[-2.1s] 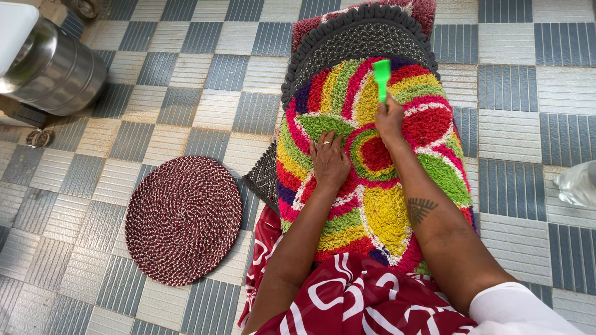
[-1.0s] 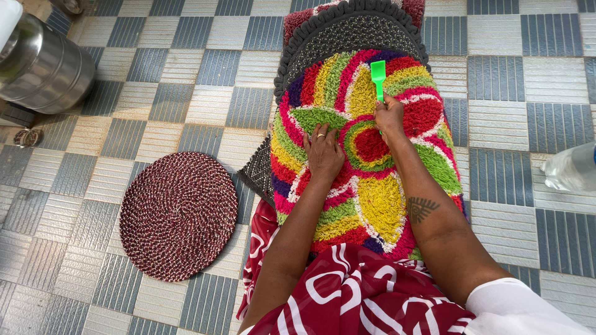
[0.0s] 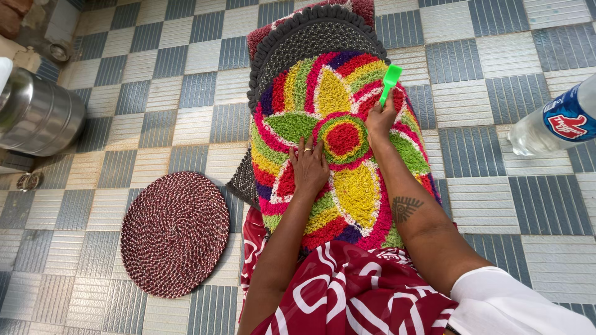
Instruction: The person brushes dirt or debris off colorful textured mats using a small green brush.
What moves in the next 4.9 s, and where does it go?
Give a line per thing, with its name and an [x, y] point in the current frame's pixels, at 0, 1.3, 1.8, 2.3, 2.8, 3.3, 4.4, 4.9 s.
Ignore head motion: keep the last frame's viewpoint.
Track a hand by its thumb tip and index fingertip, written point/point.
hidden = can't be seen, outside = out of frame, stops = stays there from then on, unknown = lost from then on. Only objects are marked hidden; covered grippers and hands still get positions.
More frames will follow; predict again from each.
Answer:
small green brush: [388, 86] [368, 76] [395, 86] [405, 103] [392, 103] [368, 114] [399, 114] [393, 120]
left hand: [323, 156]/[320, 142] [345, 157]/[339, 140] [344, 156]/[339, 140] [345, 157]/[341, 141] [344, 159]/[341, 142] stops
right hand: [376, 104]/[388, 88] [371, 98]/[374, 81] [385, 105]/[396, 90] [390, 118]/[404, 104] [385, 120]/[395, 103] [374, 130]/[377, 116] [406, 132]/[410, 120] [398, 144]/[400, 127]

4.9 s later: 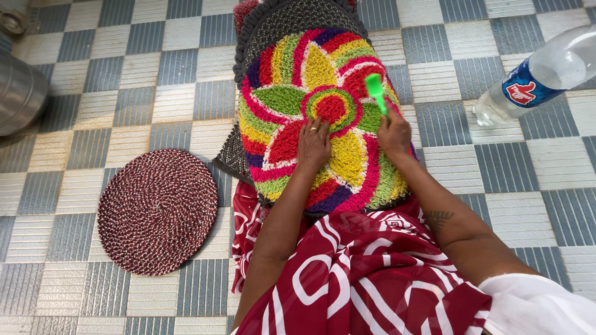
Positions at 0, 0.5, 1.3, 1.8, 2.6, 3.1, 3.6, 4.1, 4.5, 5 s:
small green brush: [378, 95] [390, 104] [364, 108] [352, 103] [331, 102] [344, 105] [338, 122] [370, 109] [359, 116] [338, 119]
left hand: [327, 135]/[327, 120] [325, 138]/[325, 125] [325, 140]/[324, 125] [324, 139]/[324, 126] [317, 141]/[322, 133] [311, 142]/[316, 142] [310, 141]/[315, 141] [310, 141]/[315, 140] [310, 141]/[316, 141] [326, 137]/[327, 133]
right hand: [382, 118]/[384, 102] [391, 123]/[395, 107] [371, 132]/[371, 114] [360, 124]/[358, 107] [339, 118]/[336, 104] [352, 122]/[349, 108] [354, 139]/[347, 124] [381, 126]/[378, 113] [377, 128]/[372, 117] [348, 139]/[346, 125]

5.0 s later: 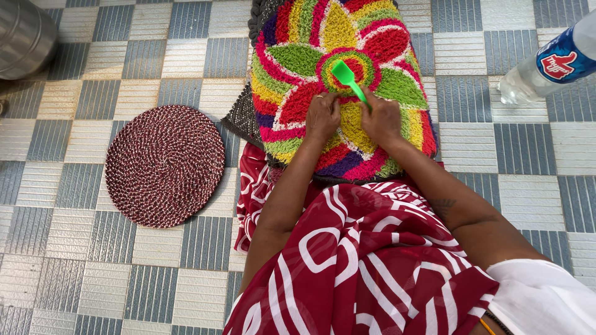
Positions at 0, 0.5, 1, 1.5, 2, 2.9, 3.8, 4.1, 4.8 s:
small green brush: [352, 83] [315, 84] [351, 99] [359, 90] [365, 79] [379, 88] [389, 103] [417, 129] [389, 110]
left hand: [338, 101]/[339, 97] [317, 90]/[329, 92] [350, 105]/[347, 104] [353, 98]/[351, 96] [368, 84]/[359, 90] [377, 89]/[373, 90] [387, 103]/[381, 107] [417, 128]/[411, 128] [382, 109]/[380, 110]
right hand: [362, 105]/[360, 90] [345, 117]/[342, 112] [346, 141]/[347, 139] [340, 148]/[337, 141] [339, 128]/[334, 117] [323, 132]/[323, 109] [326, 132]/[322, 107] [324, 130]/[319, 111] [327, 130]/[323, 108]

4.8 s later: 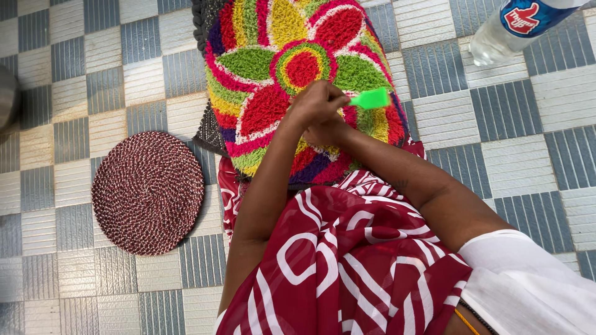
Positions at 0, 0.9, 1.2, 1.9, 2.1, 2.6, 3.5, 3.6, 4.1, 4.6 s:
small green brush: [354, 101] [333, 85] [311, 87] [332, 114] [310, 97] [320, 110] [299, 103] [311, 120] [309, 127] [306, 134]
left hand: [346, 103]/[345, 103] [326, 86]/[322, 86] [305, 90]/[303, 92] [321, 117]/[321, 122] [299, 103]/[301, 106] [307, 112]/[310, 115] [289, 109]/[291, 108] [297, 121]/[300, 127] [294, 128]/[298, 129] [291, 132]/[293, 133]
right hand: [299, 131]/[290, 109] [305, 133]/[291, 129] [303, 136]/[290, 132] [383, 59]/[378, 57] [379, 62]/[374, 61] [359, 75]/[355, 70] [360, 76]/[356, 73] stops

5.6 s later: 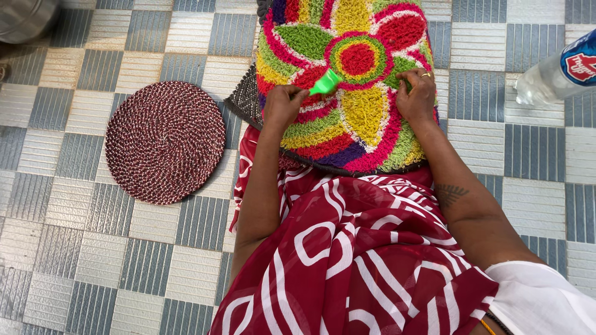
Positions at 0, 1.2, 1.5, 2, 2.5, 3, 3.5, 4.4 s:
small green brush: [316, 88] [321, 81] [339, 79] [358, 72] [337, 89] [329, 105] [326, 111] [332, 109]
left hand: [306, 94]/[301, 95] [326, 91]/[323, 77] [342, 87]/[344, 77] [302, 95]/[301, 83] [285, 106]/[283, 89] [275, 106]/[278, 87] [272, 93]/[276, 82] [259, 90]/[273, 79]
right hand: [404, 82]/[400, 77] [341, 102]/[335, 100] [347, 102]/[344, 82] [371, 86]/[375, 78] [357, 97]/[353, 86] [349, 107]/[344, 98] [347, 112]/[340, 103] [350, 105]/[345, 99]

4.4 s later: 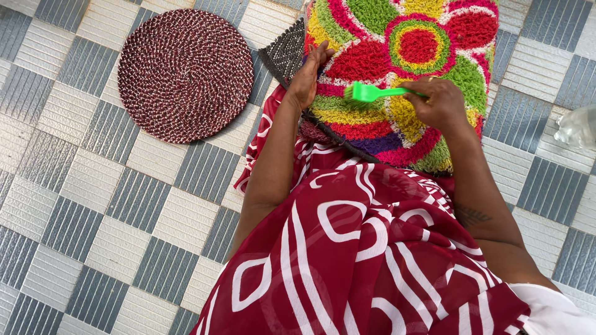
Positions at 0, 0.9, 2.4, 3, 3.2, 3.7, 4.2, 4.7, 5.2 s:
small green brush: [383, 93] [379, 75] [396, 37] [421, 26] [428, 21] [455, 27] [439, 24] [481, 25] [501, 38]
left hand: [310, 50]/[325, 43] [305, 51]/[322, 43] [323, 67]/[321, 54] [370, 63]/[368, 41] [383, 56]/[382, 34] [383, 59]/[384, 39] stops
right hand: [404, 95]/[401, 87] [402, 82]/[401, 74] [403, 61]/[406, 49] [419, 60]/[426, 40] [424, 56]/[433, 35] [436, 54]/[446, 39] [428, 55]/[441, 37] [451, 55]/[471, 35] [467, 54]/[487, 41]

